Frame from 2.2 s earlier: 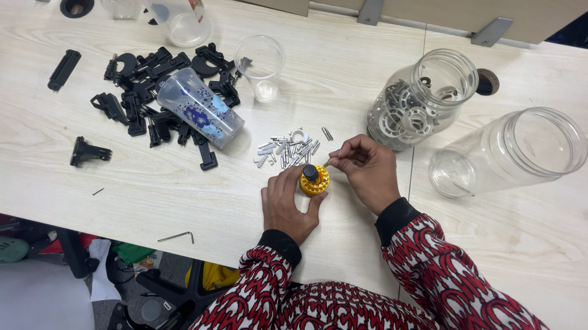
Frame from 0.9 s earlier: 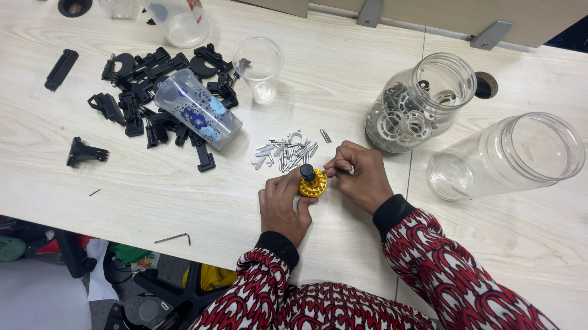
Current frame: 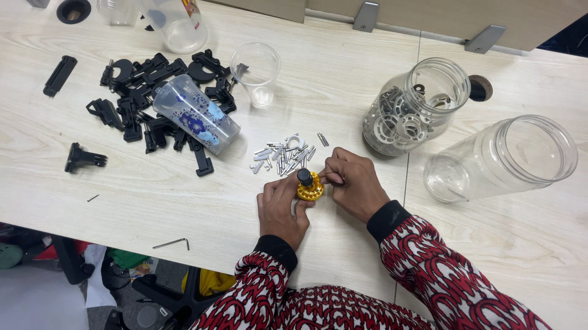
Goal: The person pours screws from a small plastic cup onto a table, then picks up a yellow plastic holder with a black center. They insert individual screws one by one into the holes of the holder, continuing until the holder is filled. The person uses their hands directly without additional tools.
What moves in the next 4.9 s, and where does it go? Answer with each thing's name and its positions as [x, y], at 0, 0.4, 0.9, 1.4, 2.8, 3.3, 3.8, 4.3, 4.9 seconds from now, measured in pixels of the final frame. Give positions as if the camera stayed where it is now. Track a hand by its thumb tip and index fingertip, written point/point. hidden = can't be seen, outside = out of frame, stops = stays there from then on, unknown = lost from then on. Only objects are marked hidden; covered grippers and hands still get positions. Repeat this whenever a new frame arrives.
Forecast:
small silver metal bit: [322, 140] [322, 140] [322, 140] [322, 140] [322, 140] [322, 140] [322, 140] [324, 159] [326, 184]
right hand: [335, 179]/[343, 182] [331, 173]/[342, 178] [322, 173]/[337, 175] [327, 180]/[327, 169] [321, 186]/[317, 176] [320, 181]/[318, 175] [323, 151]/[321, 129] [344, 170]/[342, 165] [330, 177]/[325, 172]

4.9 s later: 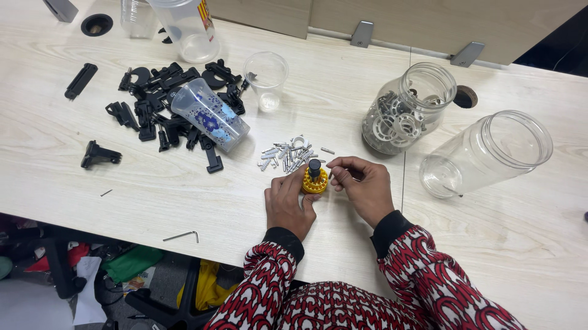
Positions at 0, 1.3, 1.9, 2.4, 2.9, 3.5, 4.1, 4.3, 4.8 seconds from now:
small silver metal bit: [327, 150] [327, 150] [327, 150] [327, 150] [328, 153] [365, 203] [363, 207] stops
left hand: [313, 196]/[305, 165] [313, 197]/[302, 167] [312, 196]/[303, 166] [312, 196]/[303, 167] [310, 199]/[304, 166] [326, 199]/[302, 166] [324, 187]/[302, 175] stops
right hand: [334, 170]/[329, 165] [332, 179]/[325, 173] [331, 182]/[327, 170] [334, 158]/[337, 145] [330, 153]/[334, 152] [366, 203]/[366, 203] stops

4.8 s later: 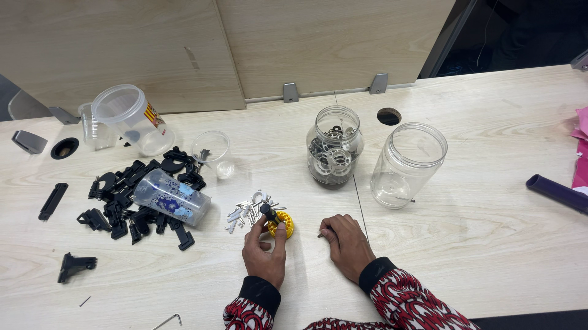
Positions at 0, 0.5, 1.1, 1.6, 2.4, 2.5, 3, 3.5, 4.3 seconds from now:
yellow bit holder with black center: [279, 224] [279, 225] [280, 223] [281, 224] [283, 219] [283, 219] [287, 219] stops
small silver metal bit: [321, 236] [320, 236] [316, 225] [282, 218] [276, 214] [277, 215] [288, 211] [292, 210] [287, 212]
left hand: [282, 225]/[266, 218] [283, 224]/[267, 218] [288, 231]/[268, 210] [291, 241]/[264, 215] [284, 240]/[269, 212] [285, 239]/[270, 212] [285, 239]/[272, 212] [284, 239]/[276, 214] [292, 238]/[277, 215]
right hand: [323, 230]/[324, 232] [322, 231]/[323, 232] [320, 228]/[323, 221] [290, 217]/[290, 209] [285, 217]/[282, 202] [286, 217]/[285, 207] [297, 213]/[296, 206] [301, 208]/[300, 202] [300, 215]/[294, 210]

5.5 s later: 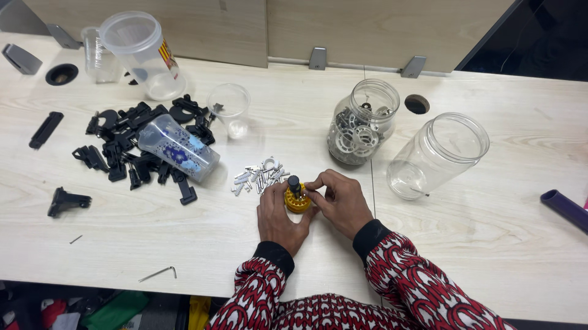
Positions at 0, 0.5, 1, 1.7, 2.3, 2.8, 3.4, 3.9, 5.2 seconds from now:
yellow bit holder with black center: [297, 197] [298, 194] [300, 191] [301, 192] [301, 191] [294, 183] [297, 193] [295, 192] [294, 187]
left hand: [313, 208]/[288, 183] [310, 207]/[291, 183] [313, 205]/[293, 181] [311, 206]/[293, 180] [309, 207]/[293, 177] [293, 202]/[279, 167] [310, 202]/[289, 183] [305, 200]/[288, 180] [301, 201]/[285, 171]
right hand: [308, 194]/[311, 188] [307, 191]/[315, 189] [314, 192]/[310, 176] [316, 185]/[323, 174] [310, 183]/[319, 177] [328, 196]/[326, 187] [309, 187]/[306, 180] [300, 175]/[302, 173] [300, 184]/[301, 161]

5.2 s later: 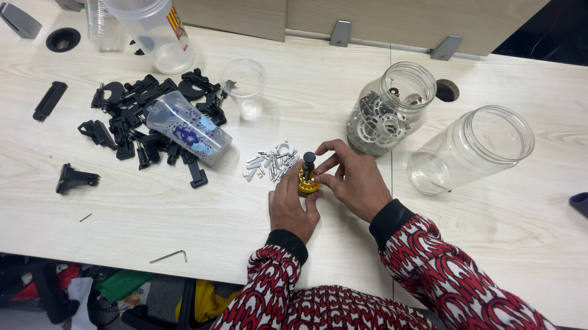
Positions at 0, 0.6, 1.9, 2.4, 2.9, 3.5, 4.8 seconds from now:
small silver metal bit: hidden hidden [340, 177] [322, 178] [322, 182] [318, 183] hidden
left hand: [316, 194]/[300, 162] [318, 196]/[303, 166] [326, 192]/[304, 169] [326, 193]/[305, 170] [325, 194]/[305, 170] [325, 195]/[305, 171] [321, 194]/[301, 174]
right hand: [318, 178]/[319, 153] [327, 170]/[324, 153] [347, 179]/[335, 178] [326, 178]/[324, 174] [328, 179]/[322, 177] [322, 184]/[317, 177] [322, 162]/[321, 160]

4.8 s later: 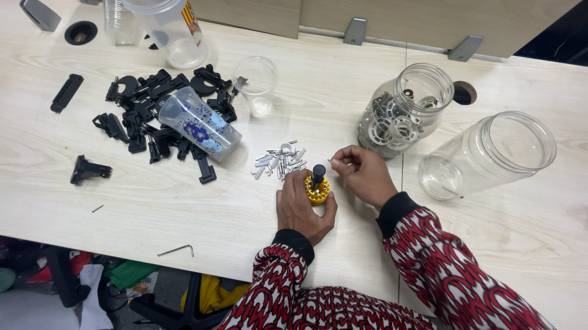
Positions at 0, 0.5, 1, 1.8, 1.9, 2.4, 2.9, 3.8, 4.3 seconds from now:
yellow bit holder with black center: [317, 189] [318, 189] [317, 190] [318, 192] [319, 193] [320, 199] [320, 200] [324, 199] [324, 199]
small silver metal bit: [331, 161] [332, 181] [327, 183] [324, 185] [325, 186] [328, 196] hidden hidden hidden
left hand: [329, 195]/[310, 174] [330, 195]/[311, 174] [330, 197]/[311, 174] [331, 197]/[311, 175] [330, 199]/[312, 176] [334, 203]/[316, 180] [332, 215]/[315, 182] [291, 182]/[282, 176] [283, 179]/[276, 178]
right hand: [332, 162]/[331, 160] [338, 182]/[330, 176] [334, 187]/[328, 176] [331, 188]/[329, 184] [331, 189]/[329, 185] [340, 196]/[332, 195] [336, 211]/[333, 193] [349, 227]/[346, 222] [348, 228]/[346, 222]

